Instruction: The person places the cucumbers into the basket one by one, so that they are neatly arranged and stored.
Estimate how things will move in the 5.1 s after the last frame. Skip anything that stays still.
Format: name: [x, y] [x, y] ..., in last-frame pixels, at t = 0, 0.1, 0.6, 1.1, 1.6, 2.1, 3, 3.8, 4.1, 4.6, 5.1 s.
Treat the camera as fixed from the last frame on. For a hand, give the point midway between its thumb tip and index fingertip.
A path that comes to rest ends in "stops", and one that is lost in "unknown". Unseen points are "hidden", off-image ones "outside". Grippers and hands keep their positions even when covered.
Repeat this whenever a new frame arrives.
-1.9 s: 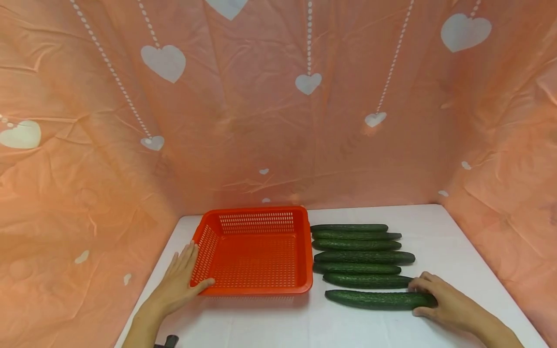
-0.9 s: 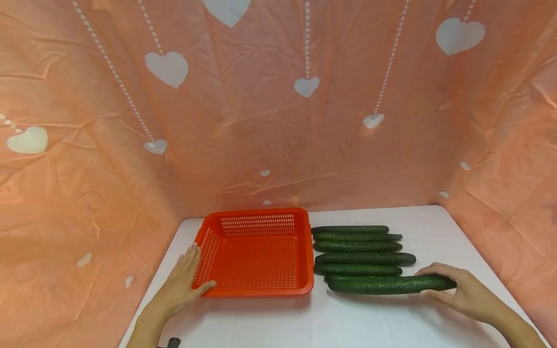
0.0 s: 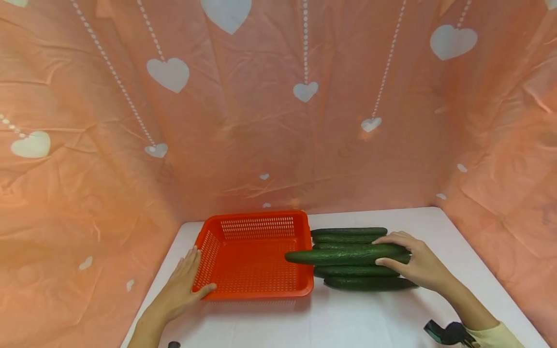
green cucumber: [348, 256] [339, 255] [291, 254] [258, 266] [248, 272] [253, 281] [258, 285] stops
right hand: [371, 254] [361, 253] [314, 253] [278, 262] [265, 268] [264, 268] [319, 247] [377, 261] [393, 274] [399, 286] [395, 289]

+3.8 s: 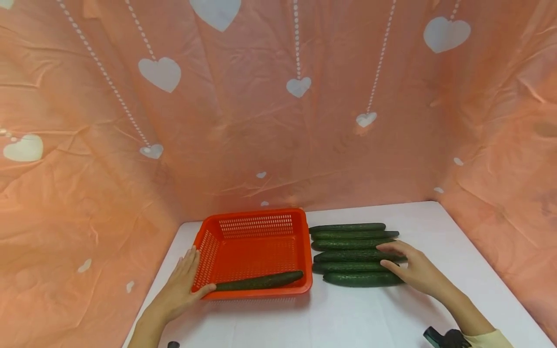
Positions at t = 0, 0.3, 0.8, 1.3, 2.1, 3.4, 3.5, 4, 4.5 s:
green cucumber: [371, 279] [371, 279] [371, 279] [371, 280] [371, 276] [341, 239] [333, 242] [294, 245] [268, 251]
right hand: [375, 256] [391, 268] [398, 280] [393, 283] [389, 273] [362, 241] [352, 242] [312, 244] [283, 247]

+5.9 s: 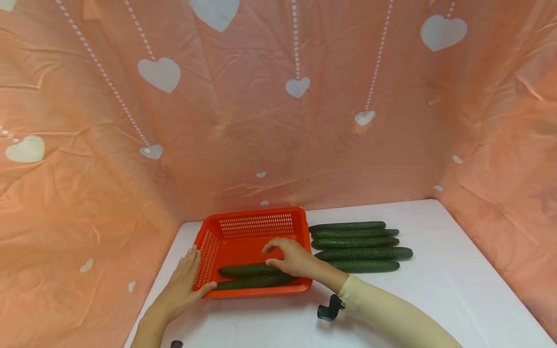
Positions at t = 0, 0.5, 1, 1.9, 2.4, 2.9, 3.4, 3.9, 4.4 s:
green cucumber: [357, 266] [357, 266] [357, 266] [357, 266] [353, 268] [355, 276] [355, 275] [359, 263] [363, 243]
right hand: [262, 259] [288, 246] [323, 247] [370, 263] [377, 266] [376, 278] [375, 273] [381, 258] [390, 241]

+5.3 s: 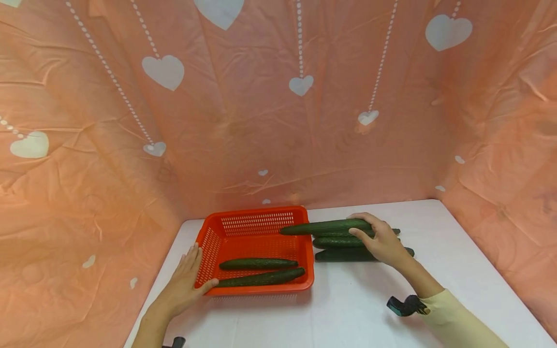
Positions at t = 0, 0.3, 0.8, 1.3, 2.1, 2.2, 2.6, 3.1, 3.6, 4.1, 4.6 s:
green cucumber: [326, 227] [310, 229] [283, 233] [265, 241] [256, 247] [256, 247] [264, 250] stops
right hand: [346, 226] [327, 227] [296, 229] [277, 234] [266, 243] [267, 244] [269, 234] [298, 229] [332, 234] [365, 241] [386, 252]

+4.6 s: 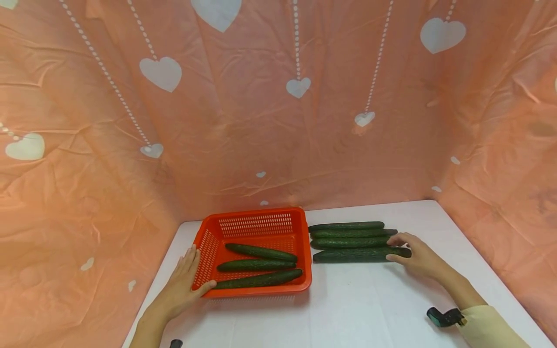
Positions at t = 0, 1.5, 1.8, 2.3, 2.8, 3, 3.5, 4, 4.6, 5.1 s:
green cucumber: [362, 255] [365, 255] [369, 248] [366, 231] [333, 225] [319, 225] [291, 225] [273, 225] [259, 230] [251, 238]
right hand: [383, 252] [387, 256] [395, 252] [390, 238] [355, 228] [342, 227] [310, 225] [288, 223] [272, 225] [267, 231]

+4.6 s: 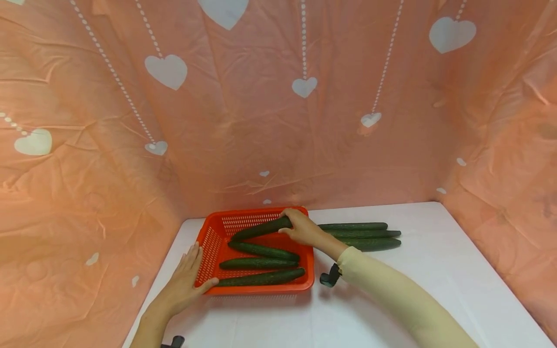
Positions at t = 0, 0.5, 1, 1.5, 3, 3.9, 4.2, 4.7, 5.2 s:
green cucumber: [261, 229] [253, 237] [260, 237] stops
right hand: [275, 225] [270, 231] [267, 224] [295, 210] [373, 241] [376, 251] [375, 255] [376, 250] [388, 245]

